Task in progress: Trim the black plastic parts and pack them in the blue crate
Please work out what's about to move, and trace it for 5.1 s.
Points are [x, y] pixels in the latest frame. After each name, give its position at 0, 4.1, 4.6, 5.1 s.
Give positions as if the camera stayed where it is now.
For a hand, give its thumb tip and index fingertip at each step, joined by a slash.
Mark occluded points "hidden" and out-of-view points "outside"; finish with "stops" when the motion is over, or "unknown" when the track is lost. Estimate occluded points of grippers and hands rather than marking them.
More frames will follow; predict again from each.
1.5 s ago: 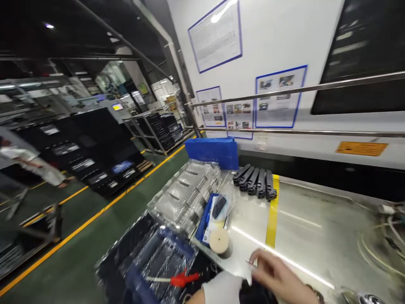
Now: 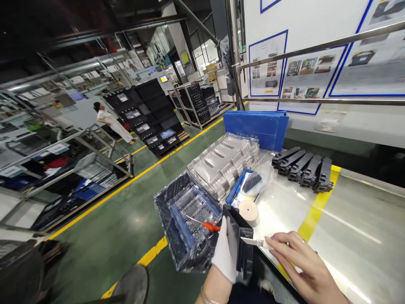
black plastic part: [239, 245] hidden [245, 264] [251, 274]
small metal trimming knife: [258, 243] [274, 243] [263, 246] [277, 241]
right hand: [278, 255]/[266, 241] [294, 271]/[283, 251] [278, 262]/[267, 247] [297, 269]/[284, 252]

